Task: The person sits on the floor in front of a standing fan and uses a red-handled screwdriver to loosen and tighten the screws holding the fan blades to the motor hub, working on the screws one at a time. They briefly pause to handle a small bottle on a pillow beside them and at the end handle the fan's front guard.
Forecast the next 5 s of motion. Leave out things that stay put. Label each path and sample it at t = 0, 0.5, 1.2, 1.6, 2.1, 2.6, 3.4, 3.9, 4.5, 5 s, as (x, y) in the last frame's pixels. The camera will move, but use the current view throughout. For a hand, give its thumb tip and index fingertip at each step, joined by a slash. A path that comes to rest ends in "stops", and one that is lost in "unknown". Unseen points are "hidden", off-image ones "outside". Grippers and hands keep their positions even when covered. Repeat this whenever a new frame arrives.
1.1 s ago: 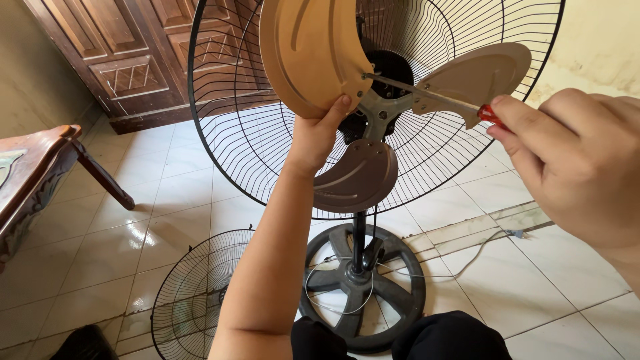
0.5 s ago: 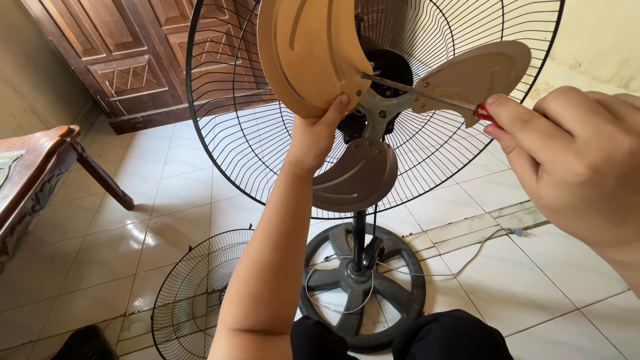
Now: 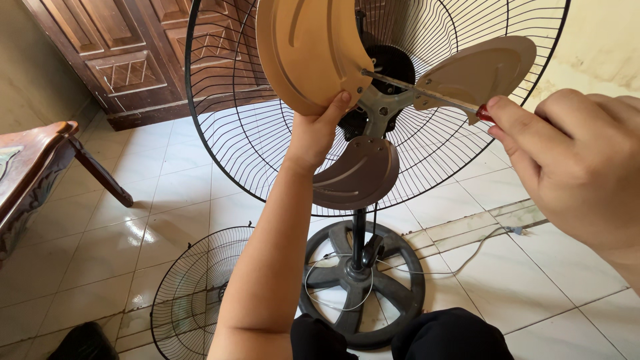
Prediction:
red-handled screwdriver: (468, 107) (456, 112) (451, 109) (449, 119) (508, 164) (418, 209) (199, 284) outside outside outside
round black wire front fan guard: (200, 293) (200, 293) (200, 293) (200, 293) (200, 293) (200, 293) (200, 293) (200, 293) (200, 293) (212, 281)
left hand: (344, 94)/(349, 85) (346, 95)/(352, 86) (348, 90)/(354, 84) (346, 90)/(352, 83) (309, 129)/(307, 116) (319, 233)/(296, 210) (203, 320)/(212, 309) outside (179, 329)/(167, 339) (200, 339)/(207, 351)
right hand: (493, 130)/(495, 109) (492, 139)/(474, 112) (471, 121)/(499, 137) (471, 127)/(485, 139) (546, 186)/(536, 182) (436, 229)/(429, 220) (391, 285)/(383, 276) (382, 292)/(373, 281) (375, 293)/(370, 282) (373, 283)/(368, 275)

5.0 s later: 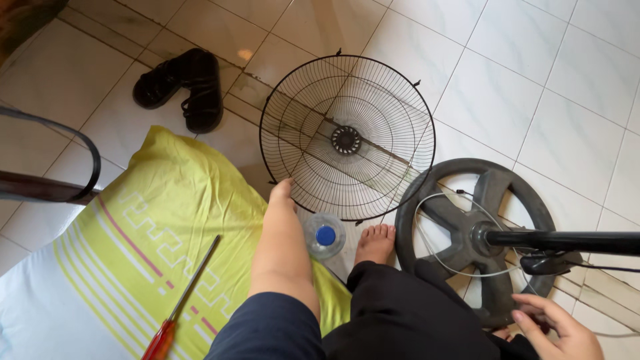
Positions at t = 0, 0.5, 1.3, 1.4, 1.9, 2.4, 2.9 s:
round black wire front fan guard: (346, 138) (349, 138) (323, 115) (316, 118) (270, 246) (433, 316) outside
left hand: (294, 173)/(290, 183) (308, 181)/(307, 183) (269, 193)/(272, 183) (245, 215)/(256, 193) outside/(116, 326) outside/(187, 357) outside
right hand: (517, 316)/(517, 299) (489, 303)/(492, 288) (502, 348)/(506, 330) (503, 354)/(506, 338) outside outside outside

